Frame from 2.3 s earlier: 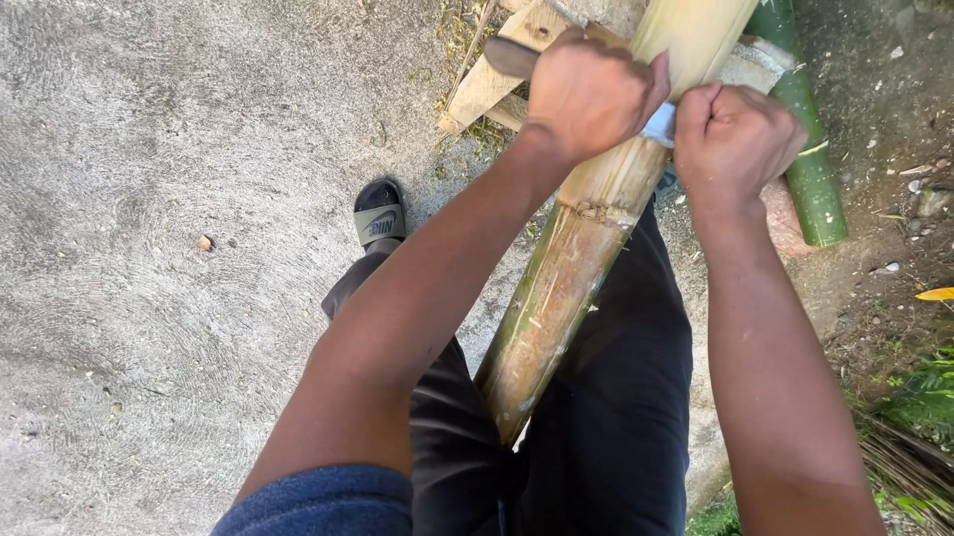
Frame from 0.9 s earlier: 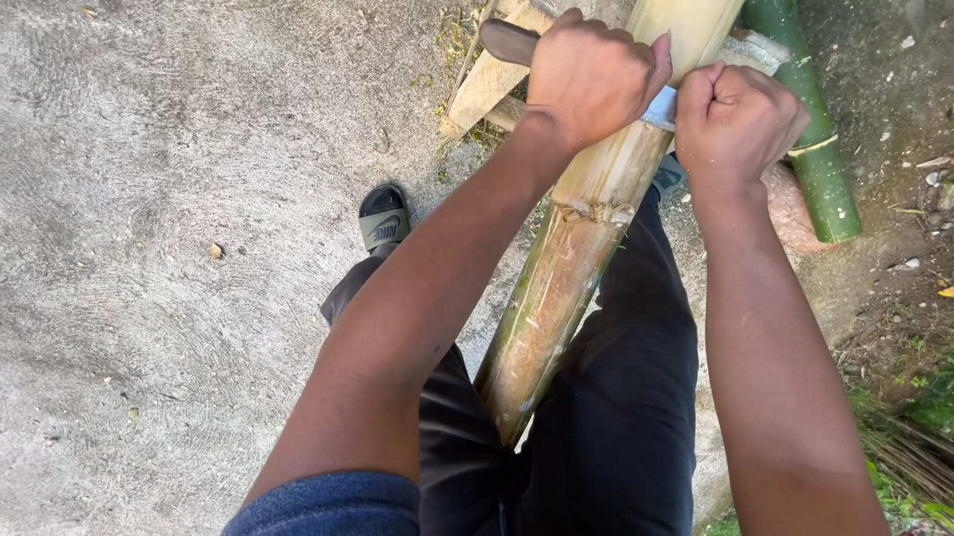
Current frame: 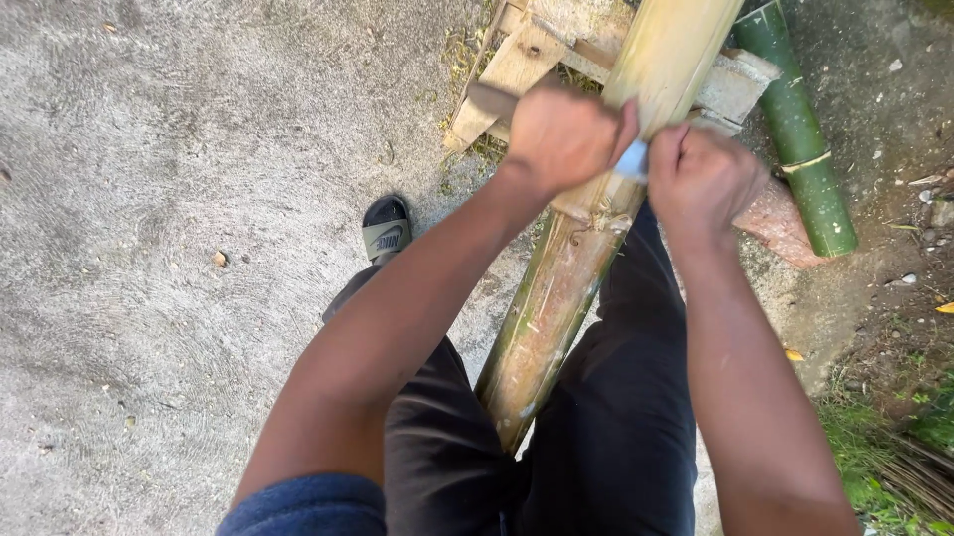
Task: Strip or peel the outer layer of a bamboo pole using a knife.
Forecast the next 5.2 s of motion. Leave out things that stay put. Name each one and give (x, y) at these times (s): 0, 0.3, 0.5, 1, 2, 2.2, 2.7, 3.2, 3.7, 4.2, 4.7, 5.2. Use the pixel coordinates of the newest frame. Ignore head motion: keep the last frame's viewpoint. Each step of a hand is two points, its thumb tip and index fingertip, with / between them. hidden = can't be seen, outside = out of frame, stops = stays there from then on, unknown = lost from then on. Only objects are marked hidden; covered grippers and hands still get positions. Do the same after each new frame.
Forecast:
long machete knife: (608, 150) (621, 56) (604, 92) (579, 179) (555, 195) (574, 139) (559, 181) (570, 162) (581, 149) (599, 149) (649, 74) (624, 134)
left hand: (634, 108)/(585, 148) outside/(601, 38) (620, 37)/(589, 79) (590, 137)/(553, 168) (553, 149)/(531, 188) (574, 96)/(551, 140) (562, 138)/(533, 182) (575, 117)/(542, 167) (590, 104)/(550, 159) (617, 109)/(576, 141) (686, 23)/(638, 62) (649, 86)/(604, 120)
right hand: (679, 125)/(671, 158) (702, 19)/(700, 61) (684, 59)/(681, 101) (644, 146)/(649, 183) (610, 158)/(617, 194) (639, 104)/(645, 142) (615, 140)/(624, 179) (632, 124)/(641, 168) (646, 110)/(646, 153) (668, 120)/(668, 158) (733, 54)/(724, 92) (691, 108)/(686, 144)

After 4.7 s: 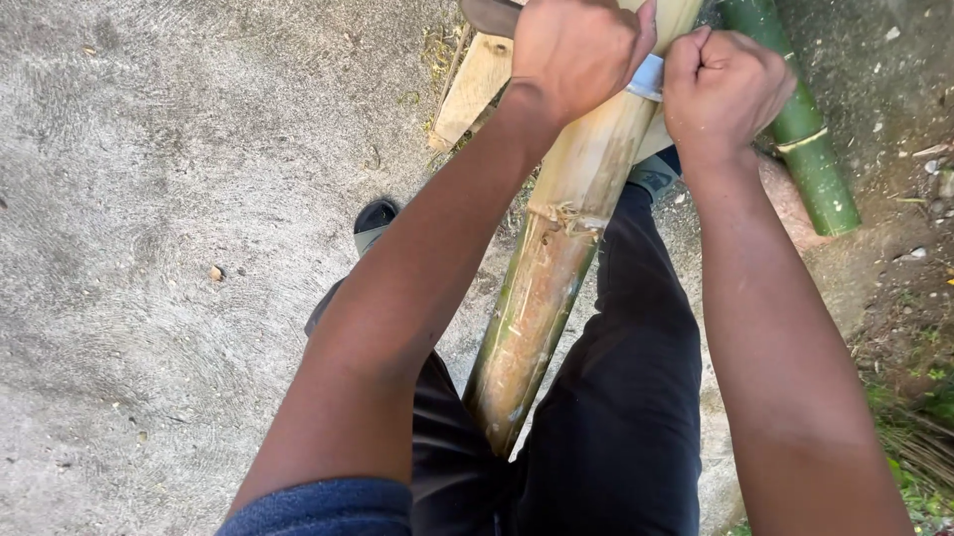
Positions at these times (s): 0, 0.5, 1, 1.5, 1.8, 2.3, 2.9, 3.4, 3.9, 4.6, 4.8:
long machete knife: (620, 67) (598, 130) (574, 181) (604, 111) (592, 148) (578, 189) (609, 121) (584, 199) (612, 116) (610, 125) (615, 128)
left hand: (652, 12)/(608, 55) (617, 80)/(576, 118) (598, 138)/(554, 177) (630, 58)/(582, 100) (611, 102)/(567, 142) (591, 147)/(546, 190) (641, 72)/(588, 108) (606, 157)/(560, 197) (652, 65)/(597, 101) (648, 79)/(591, 120) (648, 78)/(592, 117)
right hand: (705, 40)/(700, 80) (665, 99)/(663, 136) (638, 150)/(634, 189) (674, 81)/(672, 119) (654, 116)/(654, 156) (639, 157)/(638, 201) (672, 91)/(668, 134) (641, 168)/(639, 209) (680, 86)/(671, 128) (671, 99)/(663, 142) (676, 98)/(670, 135)

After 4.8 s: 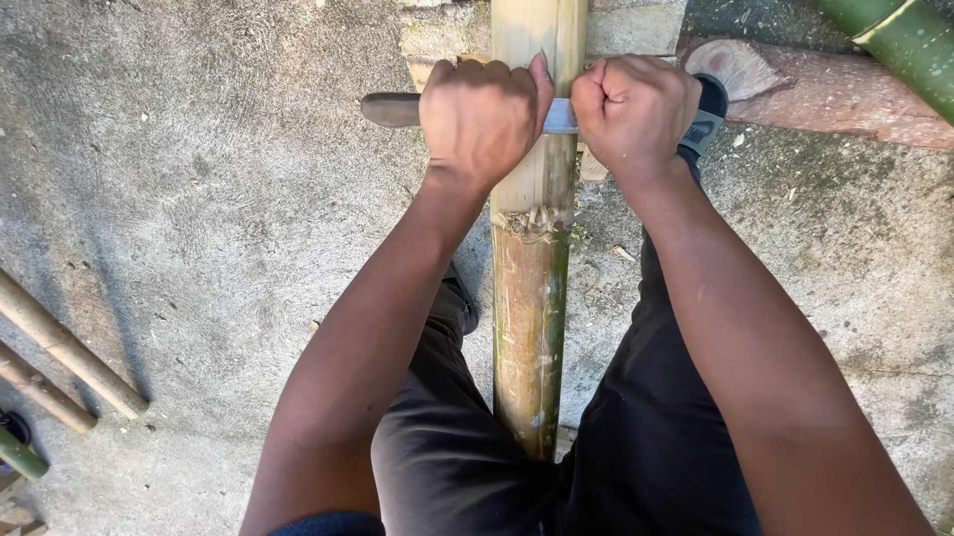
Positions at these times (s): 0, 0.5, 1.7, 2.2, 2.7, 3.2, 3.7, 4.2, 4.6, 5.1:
long machete knife: (538, 115) (539, 171) (536, 176) (527, 168) (527, 173) (522, 178) (518, 152) (520, 196) (527, 204) (546, 82)
left hand: (544, 58)/(510, 114) (547, 126)/(511, 179) (543, 131)/(506, 179) (522, 115)/(494, 172) (524, 119)/(498, 165) (513, 132)/(493, 175) (506, 111)/(490, 159) (515, 147)/(489, 189) (525, 162)/(489, 210) (556, 27)/(501, 87)
right hand: (594, 63)/(606, 99) (590, 122)/(599, 163) (586, 129)/(596, 174) (576, 110)/(593, 155) (577, 115)/(592, 157) (572, 131)/(584, 172) (562, 111)/(582, 150) (571, 135)/(586, 179) (576, 153)/(590, 199) (613, 34)/(618, 73)

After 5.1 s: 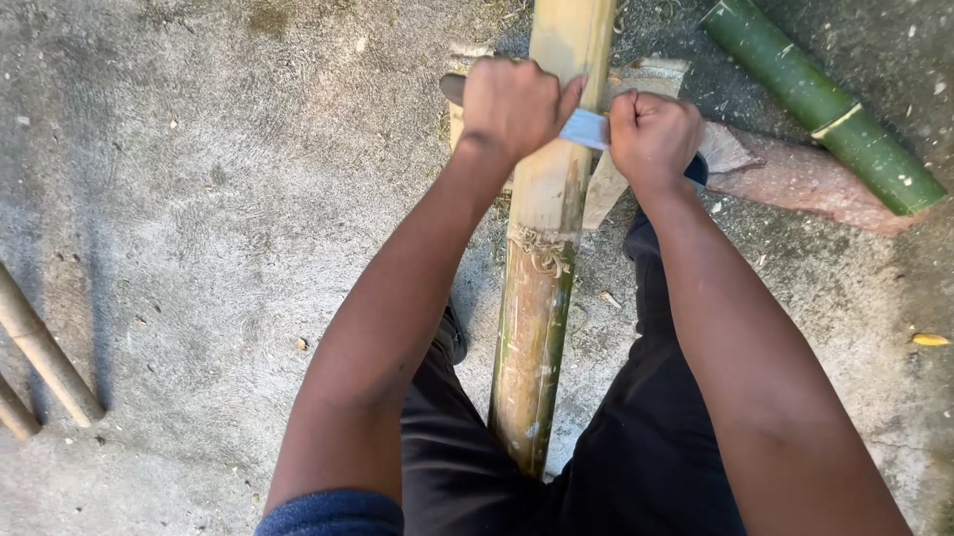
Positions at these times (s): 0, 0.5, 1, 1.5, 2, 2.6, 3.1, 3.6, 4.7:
long machete knife: (569, 124) (568, 145) (566, 140) (566, 144) (569, 159) (570, 172) (563, 176) (561, 197) (556, 169)
left hand: (585, 80)/(532, 122) (573, 101)/(533, 143) (571, 99)/(531, 141) (572, 97)/(531, 140) (571, 111)/(530, 153) (576, 123)/(538, 162) (563, 132)/(529, 170) (564, 151)/(528, 190) (548, 127)/(512, 169)
right hand: (626, 93)/(628, 125) (623, 116)/(623, 143) (618, 113)/(610, 131) (621, 110)/(619, 153) (618, 131)/(624, 166) (618, 136)/(619, 172) (610, 143)/(615, 180) (605, 160)/(611, 195) (602, 132)/(607, 173)

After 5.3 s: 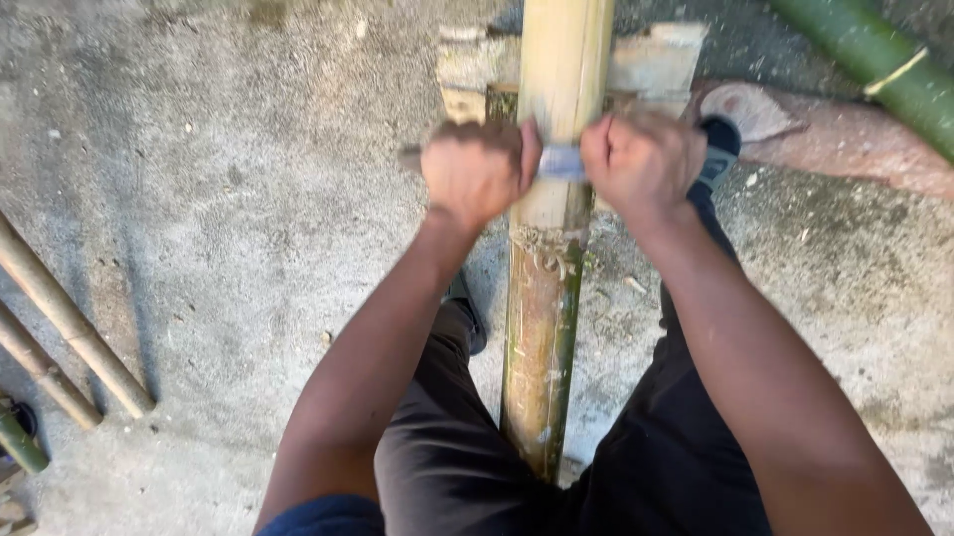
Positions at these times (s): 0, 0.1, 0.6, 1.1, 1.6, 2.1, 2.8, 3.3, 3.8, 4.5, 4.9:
long machete knife: (552, 162) (548, 187) (545, 204) (551, 185) (546, 156) (539, 155) (532, 190) (531, 173) (536, 181) (538, 200) (533, 215)
left hand: (531, 119)/(503, 167) (529, 141)/(501, 187) (527, 164)/(501, 206) (548, 141)/(511, 183) (540, 106)/(502, 156) (532, 110)/(497, 158) (523, 152)/(485, 198) (521, 134)/(487, 178) (527, 137)/(493, 181) (533, 149)/(495, 193) (520, 167)/(489, 204)
right hand: (606, 115)/(615, 161) (599, 144)/(613, 180) (593, 154)/(606, 196) (603, 141)/(610, 177) (601, 112)/(606, 149) (595, 116)/(595, 154) (584, 143)/(588, 178) (584, 127)/(593, 168) (590, 144)/(594, 184) (593, 168)/(597, 204) (583, 164)/(589, 198)

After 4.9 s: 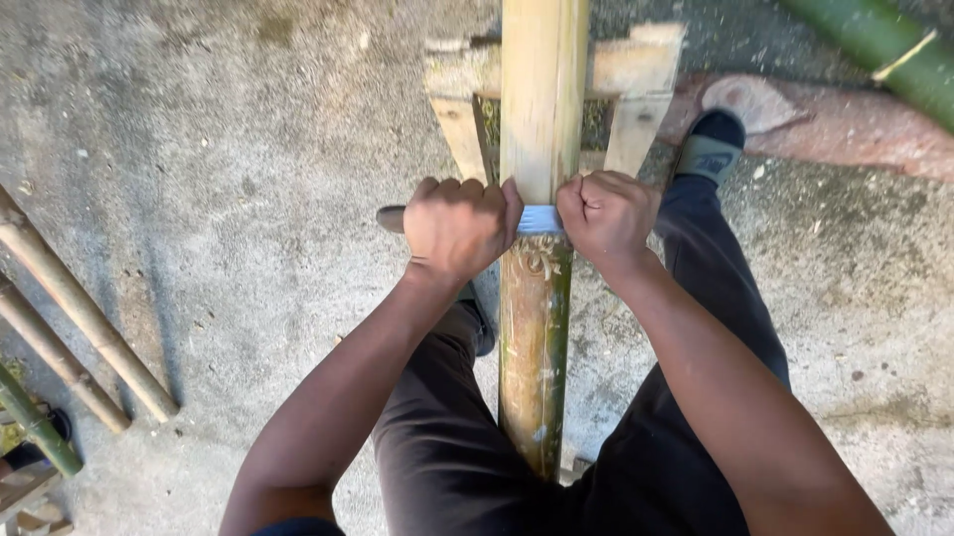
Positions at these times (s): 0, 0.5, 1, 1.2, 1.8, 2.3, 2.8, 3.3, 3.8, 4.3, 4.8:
long machete knife: (526, 219) (529, 199) (536, 250) (637, 175) (800, 119) (790, 105) (792, 96) (741, 112) (724, 130) (635, 164) (550, 154)
thick partly peeled bamboo pole: (535, 249) (535, 249) (535, 249) (535, 249) (535, 249) (516, 251) (519, 248) (530, 246) (524, 250) (518, 263) (536, 245)
left hand: (511, 172)/(483, 209) (512, 162)/(486, 209) (538, 233)/(507, 236) (503, 254)/(468, 211) (537, 271)/(549, 251) (511, 253)/(457, 208) (495, 223)/(484, 201) (523, 245)/(477, 220) (486, 238)/(486, 233) (534, 316)/(512, 269) (588, 100)/(548, 87)
right hand: (575, 168)/(583, 201) (573, 161)/(583, 199) (582, 218)/(584, 242) (671, 204)/(660, 239) (763, 195)/(713, 252) (766, 160)/(719, 211) (768, 160)/(725, 207) (729, 166)/(691, 220) (710, 187)/(673, 237) (639, 205)/(607, 245) (582, 124)/(587, 168)

